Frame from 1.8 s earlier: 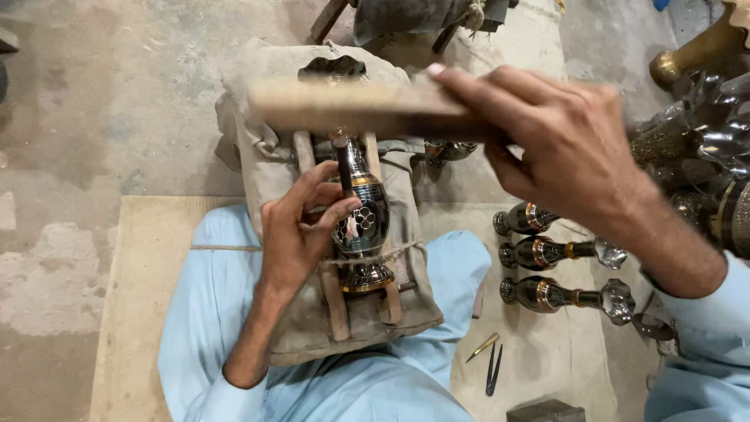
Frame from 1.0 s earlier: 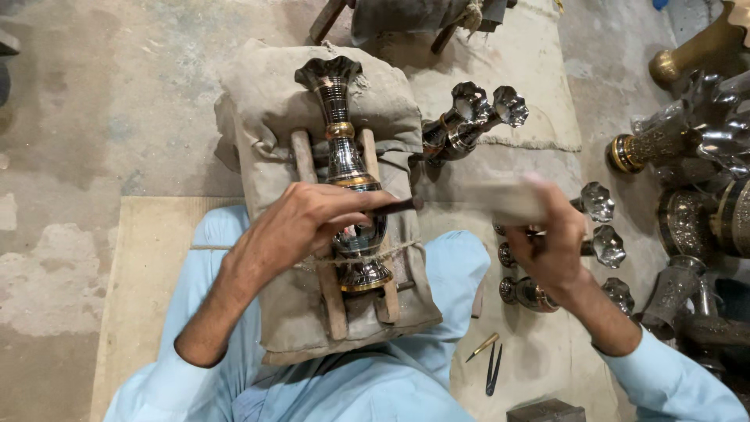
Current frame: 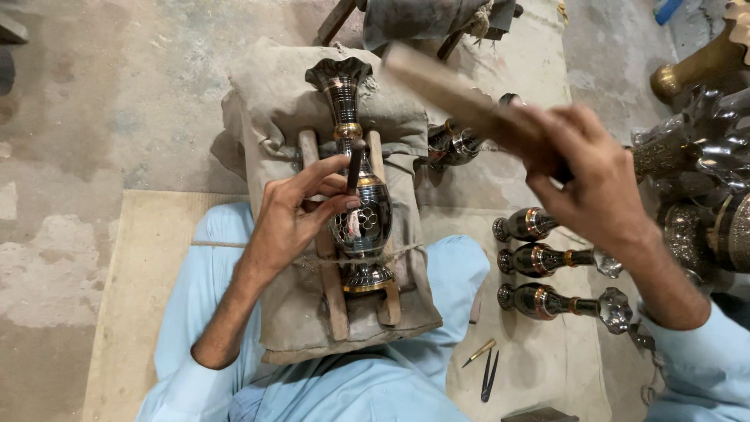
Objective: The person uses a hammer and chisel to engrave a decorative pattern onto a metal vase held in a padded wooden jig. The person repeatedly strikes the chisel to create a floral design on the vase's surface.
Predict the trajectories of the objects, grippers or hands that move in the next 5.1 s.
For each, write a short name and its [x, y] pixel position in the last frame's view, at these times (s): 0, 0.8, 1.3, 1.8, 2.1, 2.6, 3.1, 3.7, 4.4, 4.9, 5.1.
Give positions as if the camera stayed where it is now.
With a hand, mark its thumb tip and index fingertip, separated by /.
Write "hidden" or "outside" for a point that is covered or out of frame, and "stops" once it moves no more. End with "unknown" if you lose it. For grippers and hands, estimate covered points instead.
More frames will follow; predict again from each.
wooden mallet stick: [492, 117] [382, 55] [341, 73] [434, 97] [393, 88] [428, 106] [453, 149] [547, 206] [452, 178] [404, 91] [466, 111]
dark metal chisel: [353, 176] [327, 168] [308, 180] [306, 192] [308, 197] [332, 188] [367, 183] [391, 209] [320, 178] [316, 181] [327, 181]
left hand: [353, 203]/[351, 157] [343, 195]/[319, 158] [336, 196]/[303, 172] [334, 203]/[296, 181] [338, 206]/[299, 186] [346, 205]/[324, 176] [362, 211]/[361, 168] [370, 225]/[398, 192] [340, 202]/[316, 164] [336, 203]/[312, 174] [342, 203]/[316, 166]
right hand: [531, 164]/[524, 109] [457, 98]/[396, 33] [392, 75]/[327, 40] [438, 96]/[380, 71] [372, 94]/[312, 64] [432, 106]/[374, 61] [502, 163]/[479, 113] [502, 210]/[512, 177] [500, 200]/[463, 152] [468, 105]/[405, 39] [500, 113]/[431, 79]

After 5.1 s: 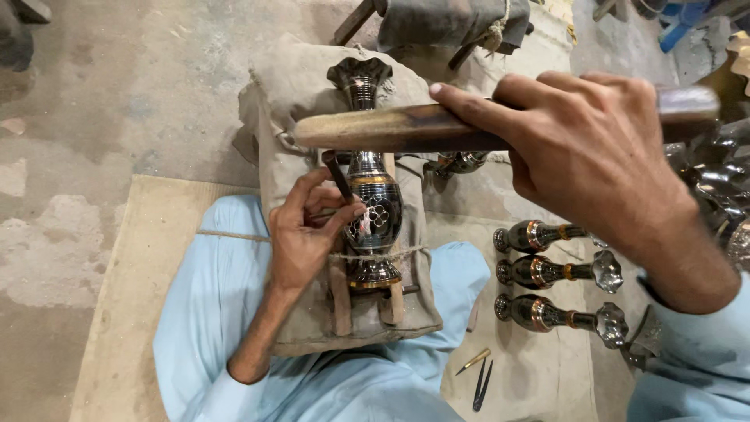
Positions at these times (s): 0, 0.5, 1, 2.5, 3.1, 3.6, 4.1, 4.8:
wooden mallet stick: [486, 125] [462, 215] [522, 244] [396, 118] [443, 147] [502, 185] [487, 226] [467, 176]
dark metal chisel: [342, 185] [414, 204] [417, 219] [329, 192] [361, 190] [394, 206] [395, 220] [316, 201]
left hand: [356, 207]/[332, 170] [382, 223]/[422, 193] [391, 230]/[422, 204] [349, 209]/[322, 182] [364, 214]/[355, 173] [376, 224]/[396, 186] [374, 234]/[404, 206] [340, 218]/[311, 187]
right hand: [519, 129]/[455, 93] [499, 246]/[490, 205] [500, 251]/[513, 226] [449, 125]/[394, 84] [502, 164]/[478, 107] [507, 217]/[541, 165] [503, 228]/[527, 198] [491, 189]/[458, 153]

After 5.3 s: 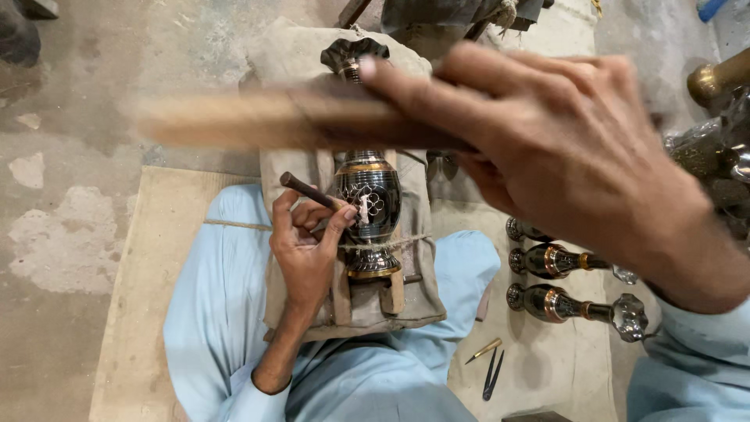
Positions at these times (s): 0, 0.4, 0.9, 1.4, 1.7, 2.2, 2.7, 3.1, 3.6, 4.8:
wooden mallet stick: [393, 121] [469, 148] [538, 206] [526, 224] [493, 201] [485, 194] [505, 134] [434, 106] [495, 107] [470, 236]
dark metal chisel: [318, 197] [402, 189] [427, 207] [424, 211] [418, 200] [344, 184] [341, 190] [351, 180] [372, 186] [403, 203]
left hand: [345, 211]/[311, 184] [388, 214]/[401, 172] [378, 219]/[433, 192] [390, 223]/[428, 192] [390, 217]/[415, 185] [363, 203]/[338, 175] [362, 204]/[334, 177] [365, 204]/[343, 172] [374, 209]/[368, 166] [379, 226]/[410, 196]
right hand: [449, 128]/[370, 83] [508, 178]/[500, 120] [502, 237]/[524, 208] [506, 233]/[517, 216] [518, 229]/[525, 196] [513, 217]/[492, 169] [513, 136]/[473, 95] [502, 150]/[474, 83] [523, 172]/[529, 99] [482, 258]/[492, 229]

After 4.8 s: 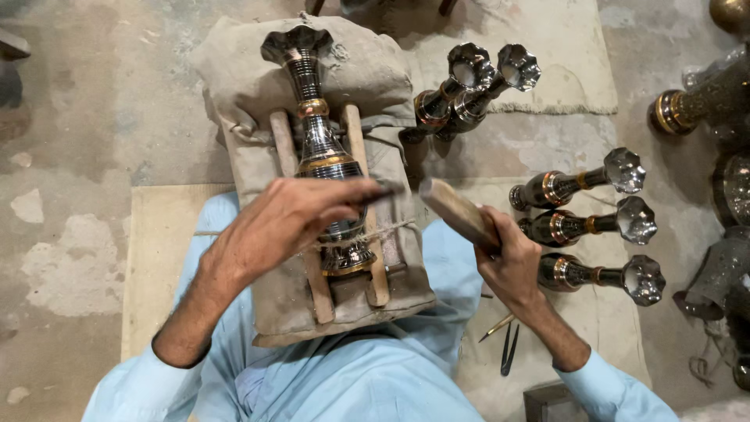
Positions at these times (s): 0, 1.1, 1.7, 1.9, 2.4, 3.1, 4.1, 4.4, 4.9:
wooden mallet stick: [463, 217] [448, 152] [466, 165] [432, 131] [419, 119] [440, 171] [451, 228] [451, 214] [455, 215]
dark metal chisel: [373, 195] [355, 181] [319, 184] [315, 184] [323, 180] [366, 189] [385, 211] [387, 198] [393, 202]
left hand: [351, 222]/[378, 186] [341, 207]/[349, 163] [339, 202]/[313, 167] [336, 206]/[306, 169] [337, 205]/[315, 168] [349, 214]/[362, 169] [348, 223]/[394, 198] [357, 214]/[391, 177] [352, 211]/[395, 184]
right hand: [480, 238]/[483, 207] [496, 178]/[493, 135] [491, 179]/[459, 134] [483, 152]/[464, 109] [474, 139]/[438, 83] [488, 193]/[491, 149] [468, 241]/[487, 222] [454, 251]/[466, 214] [458, 241]/[473, 217]

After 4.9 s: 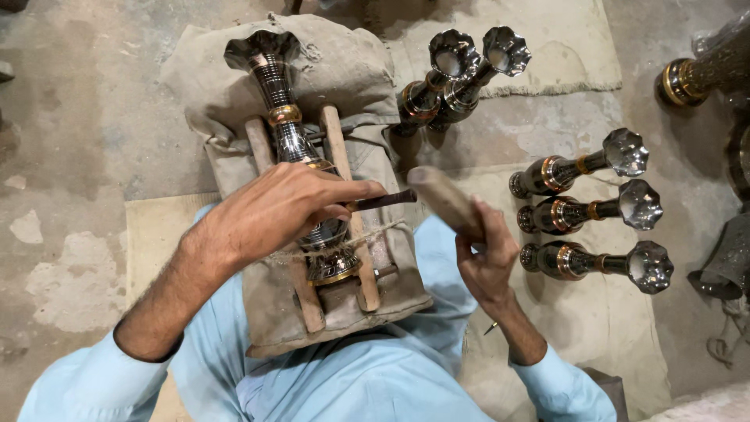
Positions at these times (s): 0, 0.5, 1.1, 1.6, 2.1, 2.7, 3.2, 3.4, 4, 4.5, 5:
wooden mallet stick: [454, 207] [458, 141] [406, 101] [397, 61] [353, 80] [417, 147] [432, 130] [470, 104] [427, 173] [436, 196] [488, 205]
dark metal chisel: [380, 202] [348, 177] [310, 180] [300, 184] [306, 176] [315, 187] [340, 180] [345, 177] [357, 185] [360, 193] [379, 208]
left hand: [339, 214]/[379, 184] [330, 205]/[340, 159] [322, 206]/[301, 168] [323, 202]/[289, 171] [320, 204]/[295, 166] [326, 207]/[313, 167] [330, 207]/[330, 164] [333, 205]/[339, 160] [337, 213]/[351, 168] [332, 222]/[359, 178] [341, 219]/[380, 191]
right hand: [459, 234]/[472, 209] [477, 172]/[483, 135] [464, 144]/[429, 74] [469, 137]/[437, 56] [436, 133]/[408, 73] [469, 156]/[453, 107] [470, 170]/[468, 130] [468, 175]/[470, 137] [454, 200]/[458, 176] [451, 228]/[456, 199] [440, 243]/[459, 231]

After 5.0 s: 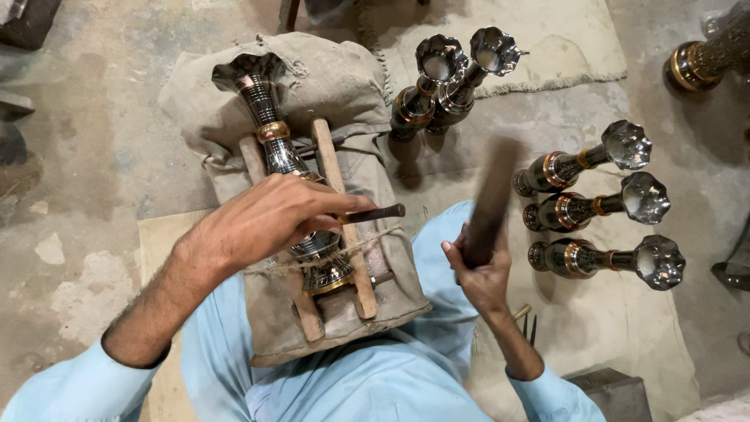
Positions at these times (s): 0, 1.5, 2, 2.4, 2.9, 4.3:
wooden mallet stick: [490, 202] [482, 110] [332, 82] [355, 124] [336, 131] [399, 103]
dark metal chisel: [370, 215] [328, 179] [294, 178] [292, 187] [284, 203] [316, 172]
left hand: [334, 228]/[370, 197] [321, 209]/[322, 164] [311, 206]/[284, 173] [312, 209]/[277, 179] [305, 208]/[264, 192] [322, 210]/[303, 165]
right hand: [444, 243]/[462, 229] [454, 191]/[471, 143] [410, 126]/[366, 62] [387, 131]/[332, 95] [368, 126]/[303, 81] [460, 151]/[432, 103]

